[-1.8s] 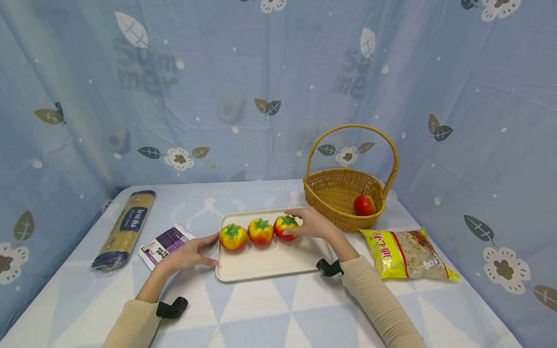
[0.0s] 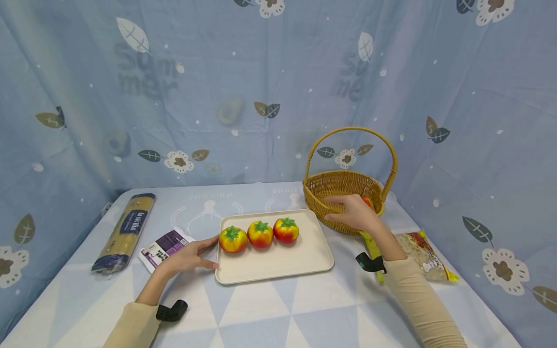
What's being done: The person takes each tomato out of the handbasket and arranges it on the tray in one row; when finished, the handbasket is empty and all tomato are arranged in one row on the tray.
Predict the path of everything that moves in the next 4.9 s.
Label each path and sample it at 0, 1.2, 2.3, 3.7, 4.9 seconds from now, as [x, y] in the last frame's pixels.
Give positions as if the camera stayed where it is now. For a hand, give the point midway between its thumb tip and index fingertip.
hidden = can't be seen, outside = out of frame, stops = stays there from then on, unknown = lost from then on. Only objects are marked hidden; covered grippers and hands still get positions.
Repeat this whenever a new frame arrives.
red and yellow tomato: [367, 203] [364, 207] [362, 208] [355, 207] [350, 207]
right hand: [322, 209] [355, 197] [359, 198] [350, 197] [347, 203]

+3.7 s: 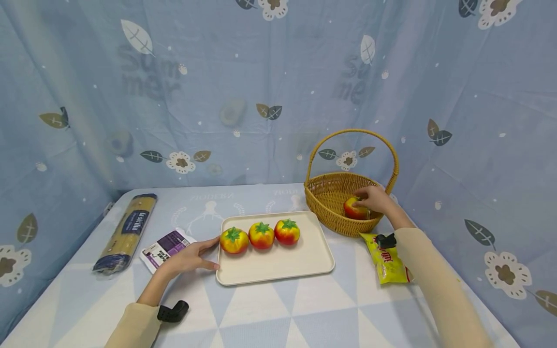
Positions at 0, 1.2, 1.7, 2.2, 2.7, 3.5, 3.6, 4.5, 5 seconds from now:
red and yellow tomato: [356, 209] [352, 209] [353, 205] [353, 198] [353, 195] [342, 202] [339, 205] [323, 219] [316, 222]
right hand: [351, 199] [348, 205] [350, 201] [349, 194] [349, 191] [340, 200] [337, 202] [320, 215] [312, 219]

